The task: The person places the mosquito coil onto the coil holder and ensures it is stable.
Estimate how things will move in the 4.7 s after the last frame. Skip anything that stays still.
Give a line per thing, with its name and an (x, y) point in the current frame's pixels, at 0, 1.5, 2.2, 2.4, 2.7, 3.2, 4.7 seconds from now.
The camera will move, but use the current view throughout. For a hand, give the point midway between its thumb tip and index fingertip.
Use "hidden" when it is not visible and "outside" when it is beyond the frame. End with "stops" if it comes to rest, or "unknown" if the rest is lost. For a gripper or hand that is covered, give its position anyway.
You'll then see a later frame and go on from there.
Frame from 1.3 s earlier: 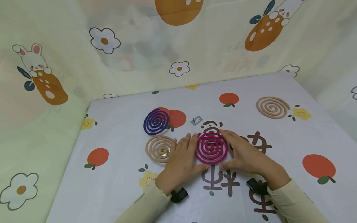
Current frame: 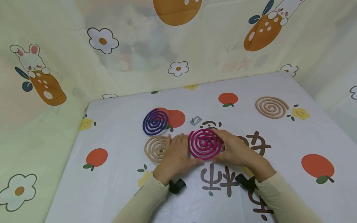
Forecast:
pink mosquito coil on its stand: (205, 144) (193, 137) (191, 135) stops
left hand: (202, 147) (191, 142) (189, 139) (189, 139) (189, 138) (188, 136) (194, 135)
right hand: (217, 143) (206, 137) (204, 133) (203, 132) (203, 131) (208, 116) (205, 122)

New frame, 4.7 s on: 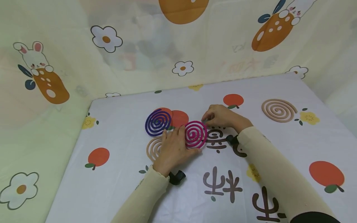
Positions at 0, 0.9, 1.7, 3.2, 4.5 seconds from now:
pink mosquito coil on its stand: (194, 134) (193, 135) (196, 135) (194, 127) (194, 119)
small silver metal coil holder: (206, 121) (218, 143) (221, 150) stops
left hand: (198, 137) (195, 137) (196, 137) (193, 134) (194, 126)
right hand: (209, 123) (221, 144) (211, 131) (206, 126) (206, 117)

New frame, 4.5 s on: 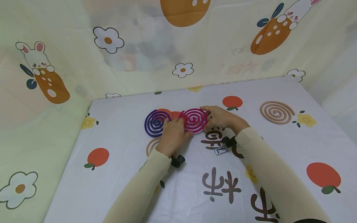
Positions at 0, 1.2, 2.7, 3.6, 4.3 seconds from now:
tan mosquito coil: (277, 112) (277, 112) (275, 112) (267, 115) (263, 117)
left hand: (193, 127) (199, 126) (222, 148) stops
right hand: (206, 118) (214, 115) (280, 107) (275, 111) (278, 113)

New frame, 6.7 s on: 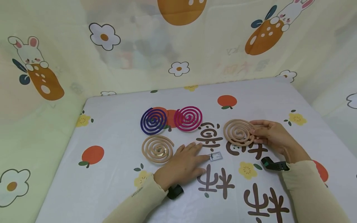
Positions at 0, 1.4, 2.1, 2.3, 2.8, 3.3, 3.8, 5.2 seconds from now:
tan mosquito coil: (239, 133) (221, 147) (217, 150) (216, 151) stops
right hand: (254, 126) (232, 136) (227, 138) (225, 138) (224, 139) (224, 139) stops

